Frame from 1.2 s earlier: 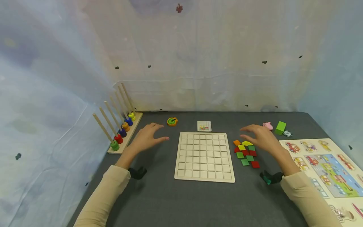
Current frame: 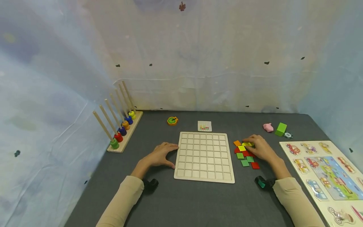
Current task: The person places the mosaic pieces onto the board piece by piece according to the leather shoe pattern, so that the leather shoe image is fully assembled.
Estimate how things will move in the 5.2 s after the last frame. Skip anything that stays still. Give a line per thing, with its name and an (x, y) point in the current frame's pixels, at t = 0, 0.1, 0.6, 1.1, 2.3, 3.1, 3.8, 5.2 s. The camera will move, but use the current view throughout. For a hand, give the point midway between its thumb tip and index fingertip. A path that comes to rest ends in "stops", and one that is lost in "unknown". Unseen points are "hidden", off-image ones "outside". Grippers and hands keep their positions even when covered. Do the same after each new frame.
yellow triangular tile: (245, 144) (245, 144) (237, 142) (215, 143) (189, 153) stops
yellow triangular tile: (250, 144) (250, 144) (250, 144) (250, 144) (250, 144) (250, 144) hidden (226, 144)
right hand: (243, 145) (243, 144) (235, 143) (211, 145) (186, 154) (186, 155) (232, 142) (223, 143)

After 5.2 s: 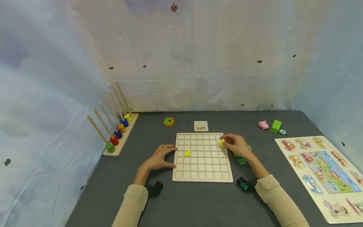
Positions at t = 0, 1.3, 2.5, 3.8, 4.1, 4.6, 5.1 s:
yellow triangular tile: (222, 143) (200, 153) stops
orange square tile: (234, 142) (234, 142) (233, 142) (186, 161) stops
right hand: (220, 142) (197, 153) (231, 141) (185, 164) (185, 164) (185, 162) (210, 147)

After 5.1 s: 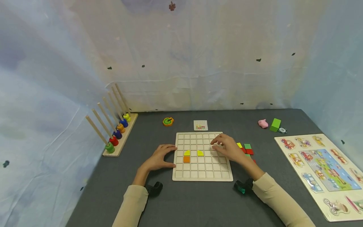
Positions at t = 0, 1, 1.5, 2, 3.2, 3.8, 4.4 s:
yellow square tile: (239, 145) (239, 145) (213, 148) (194, 158) stops
right hand: (210, 147) (236, 145) (211, 148) (192, 157) (222, 148) (241, 144) (244, 147)

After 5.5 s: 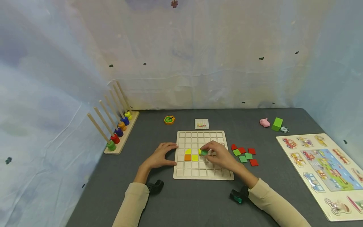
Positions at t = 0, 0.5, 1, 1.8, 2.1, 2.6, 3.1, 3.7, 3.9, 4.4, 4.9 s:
green square tile: (204, 153) (188, 164) stops
red square tile: (242, 150) (242, 150) (242, 150) (242, 150) (242, 150) (242, 150) (242, 150) (234, 144) (222, 146) (200, 160) (195, 166)
right hand: (201, 154) (188, 169) (187, 169) (200, 156) (219, 151) (237, 148) (239, 151) (230, 146) (220, 148) (197, 162) (193, 169)

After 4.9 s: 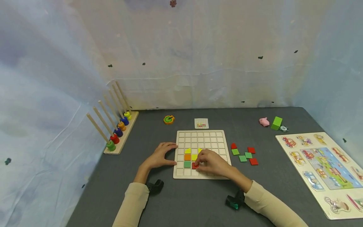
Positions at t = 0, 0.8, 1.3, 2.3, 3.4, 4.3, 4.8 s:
red square tile: (251, 150) (251, 150) (251, 150) (251, 150) (208, 156) (202, 164) (202, 164)
right hand: (193, 169) (199, 161) (234, 148) (249, 150) (205, 157) (199, 167) (204, 161)

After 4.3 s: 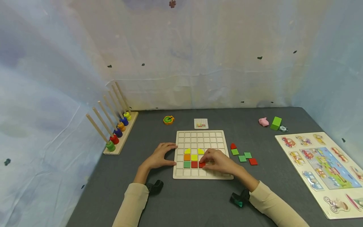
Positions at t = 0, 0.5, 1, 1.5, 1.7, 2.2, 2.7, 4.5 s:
light green square tile: (235, 152) (235, 152) (235, 152) (235, 152) (235, 152) (232, 151) (216, 157) (210, 165)
right hand: (199, 167) (204, 161) (225, 149) (232, 152) (232, 153) (229, 153) (214, 159) (234, 152)

